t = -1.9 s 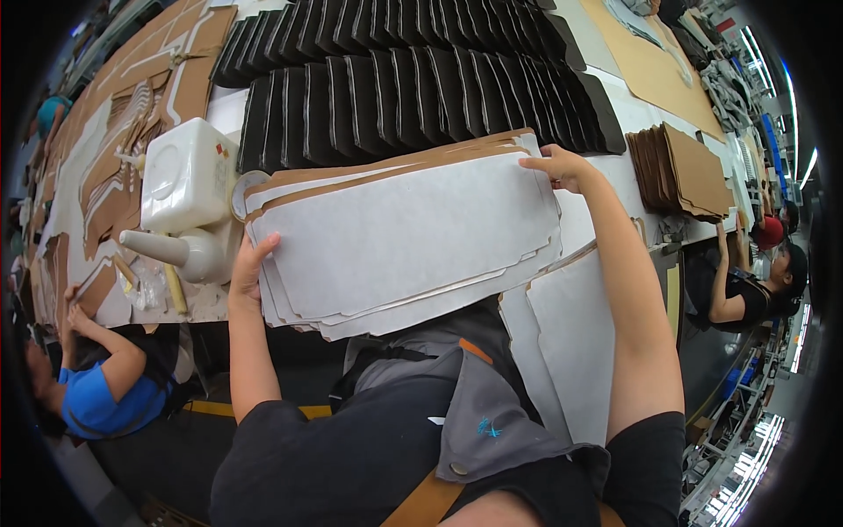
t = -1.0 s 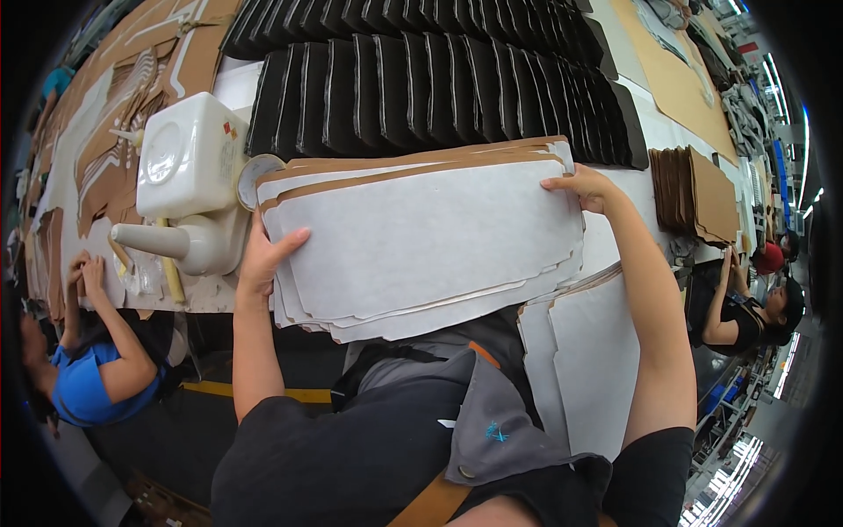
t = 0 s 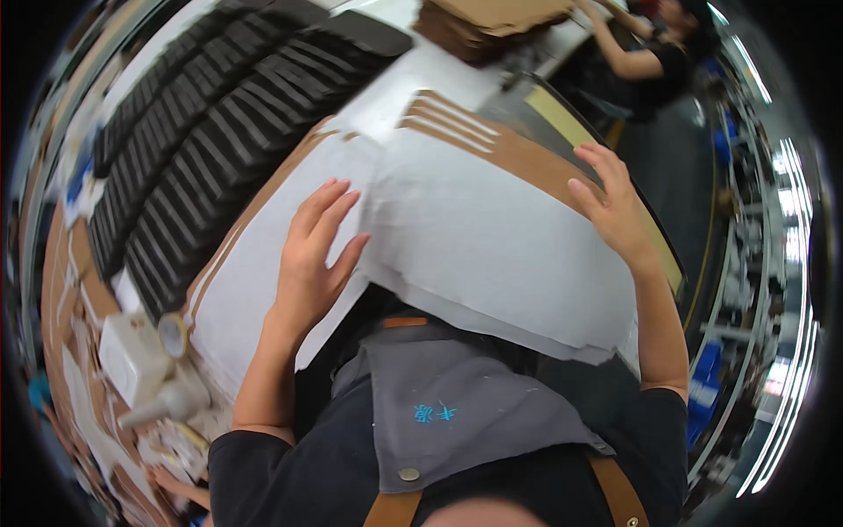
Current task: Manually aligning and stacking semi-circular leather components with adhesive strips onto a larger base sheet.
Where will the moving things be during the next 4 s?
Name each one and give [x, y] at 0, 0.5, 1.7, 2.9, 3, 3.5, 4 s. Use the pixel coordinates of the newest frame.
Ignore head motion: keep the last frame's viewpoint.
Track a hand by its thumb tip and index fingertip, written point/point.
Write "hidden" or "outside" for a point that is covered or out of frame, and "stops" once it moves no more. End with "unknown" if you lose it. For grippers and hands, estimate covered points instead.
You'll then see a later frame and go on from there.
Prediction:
white-backed brown leather panel: [498, 248] [519, 266] [586, 247] [591, 222] stops
left hand: [357, 237]/[354, 195] [497, 210]/[511, 177] [536, 146]/[540, 139] [587, 210]/[596, 186] stops
right hand: [573, 185]/[579, 154] [589, 269]/[606, 244] [648, 247]/[651, 248] [617, 234]/[625, 219] [618, 235]/[626, 219] unknown

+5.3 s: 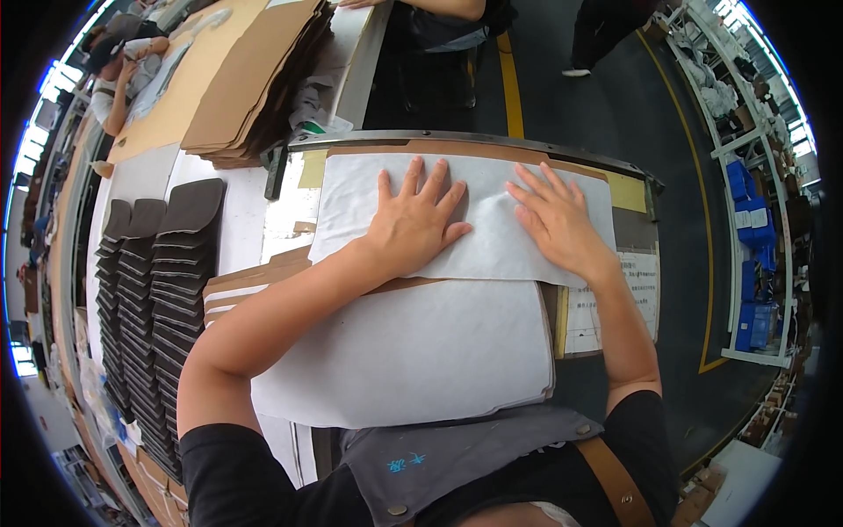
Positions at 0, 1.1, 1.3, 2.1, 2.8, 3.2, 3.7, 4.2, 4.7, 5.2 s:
stack of white-backed brown leather panels: [402, 349] [402, 349] [402, 349] [402, 349] [399, 341] [382, 346] [388, 351] stops
white-backed brown leather panel: [408, 353] [408, 353] [408, 353] [408, 353] [403, 349] [382, 359] [389, 366] stops
left hand: [463, 225]/[458, 182] [460, 215]/[449, 171] [460, 216]/[446, 170] [459, 220]/[444, 170] [320, 280]/[301, 243] [325, 278]/[307, 237] [379, 236]/[373, 197] [448, 207]/[445, 165] [448, 211]/[439, 166] [453, 214]/[442, 166]
right hand: [516, 216]/[511, 187] [512, 207]/[511, 177] [511, 208]/[515, 177] [515, 211]/[523, 177] [524, 327]/[542, 287] [507, 354]/[546, 302] [592, 243]/[599, 230] [507, 207]/[504, 173] [510, 207]/[510, 171] [511, 208]/[514, 171]

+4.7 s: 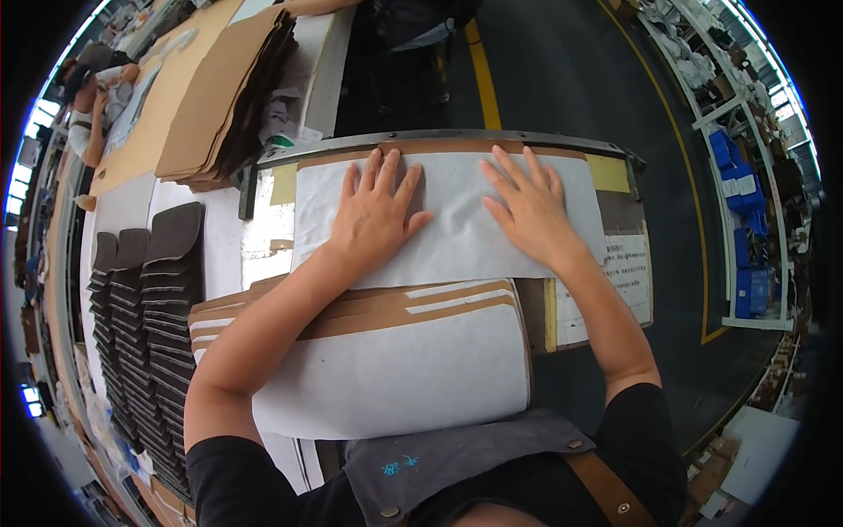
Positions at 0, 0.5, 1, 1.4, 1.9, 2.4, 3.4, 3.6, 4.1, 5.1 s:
white-backed brown leather panel: [450, 215] [448, 215] [448, 218] [450, 220] [452, 222] [451, 222] [449, 218] [451, 216] [384, 192] [273, 461]
left hand: [426, 213]/[414, 167] [431, 215]/[416, 167] [431, 219]/[413, 170] [427, 220]/[407, 169] [426, 221]/[401, 169] [425, 220]/[401, 166] [328, 204]/[298, 158] [319, 194]/[298, 145] [194, 181]/[196, 146] [233, 407]/[216, 393]
right hand: [489, 202]/[486, 165] [491, 203]/[491, 165] [491, 205]/[491, 167] [489, 206]/[492, 168] [490, 206]/[497, 170] [489, 208]/[495, 169] [559, 183]/[583, 151] [574, 177]/[589, 148] [627, 107]/[616, 90] [360, 319]/[328, 286]

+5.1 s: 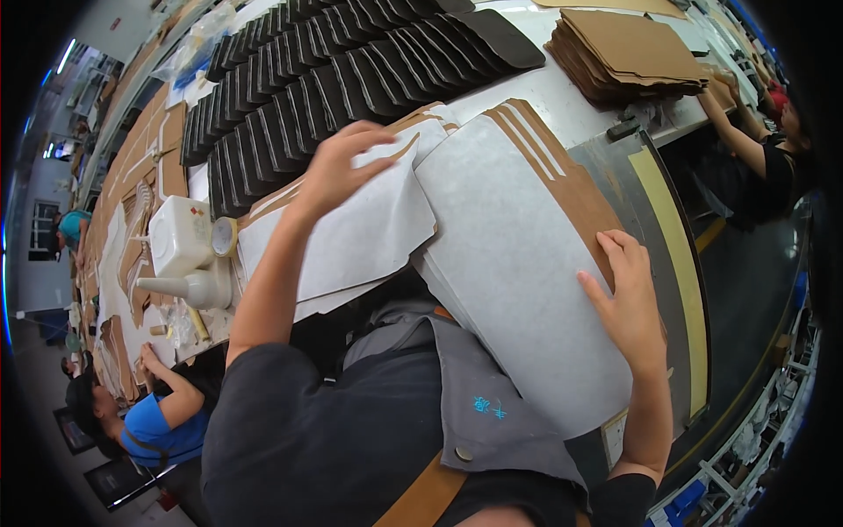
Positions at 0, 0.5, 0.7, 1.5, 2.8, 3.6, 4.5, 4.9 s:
white-backed brown leather panel: [516, 270] [524, 280] [527, 277] [525, 290] [548, 304] [646, 293] [640, 298] [638, 297]
left hand: [386, 165]/[388, 140] [483, 153]/[511, 114] [484, 142]/[505, 121] [520, 186]/[531, 167] [546, 157]/[558, 152] [645, 204]/[662, 197] [641, 271]/[666, 249] [640, 276]/[668, 252]
right hand: [587, 274]/[603, 235] [616, 286]/[626, 257] [612, 287]/[625, 264] [593, 302]/[609, 277] [594, 326]/[612, 314] [686, 352]/[693, 343] [660, 324]/[681, 311] [658, 326]/[680, 315]

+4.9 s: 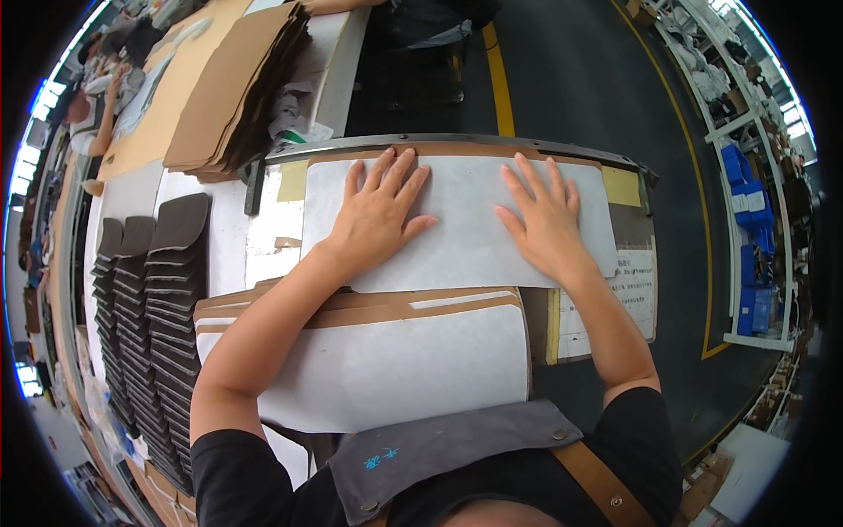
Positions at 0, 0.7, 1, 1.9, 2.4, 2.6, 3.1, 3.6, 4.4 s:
left hand: [428, 217]/[421, 166] [430, 218]/[417, 168] [429, 218]/[416, 166] [427, 218]/[407, 166] [389, 212]/[371, 166] [382, 210]/[371, 163] [409, 218]/[407, 169] [417, 215]/[408, 166] [413, 221]/[400, 171]

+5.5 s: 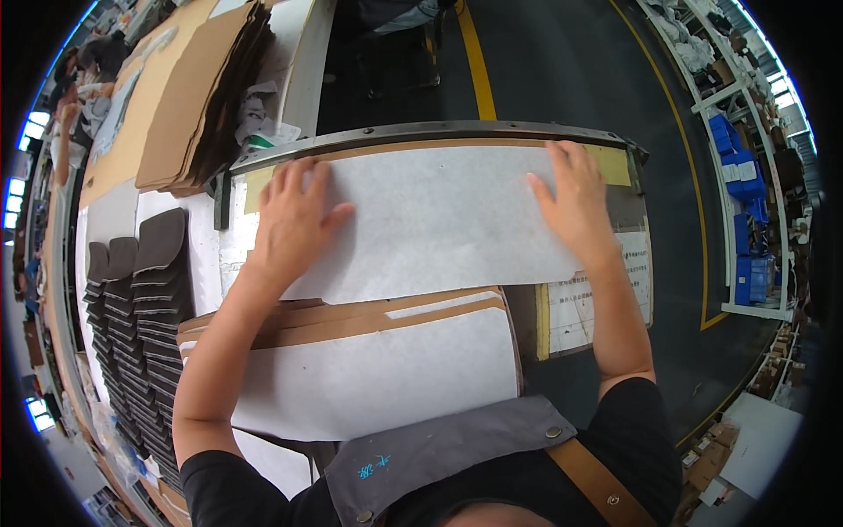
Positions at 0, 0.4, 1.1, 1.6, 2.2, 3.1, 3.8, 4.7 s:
white-backed brown leather panel: [432, 217] [437, 206] [263, 438] [282, 452] stops
white-backed brown leather panel: [371, 375] [371, 375] [371, 375] [328, 372] [331, 377] [441, 205] [440, 208] [439, 212]
left hand: [343, 210]/[321, 163] [295, 201]/[273, 181] [235, 502]/[240, 506] [218, 405]/[199, 391] [218, 348]/[210, 345] [402, 207]/[387, 161] [402, 211]/[385, 162] [390, 213]/[363, 165]
right hand: [527, 184]/[548, 146] [575, 178]/[591, 156] [211, 380]/[230, 367] [308, 334]/[284, 299] [356, 322]/[355, 300] [484, 193]/[483, 154] [489, 197]/[494, 157] [505, 192]/[508, 155]

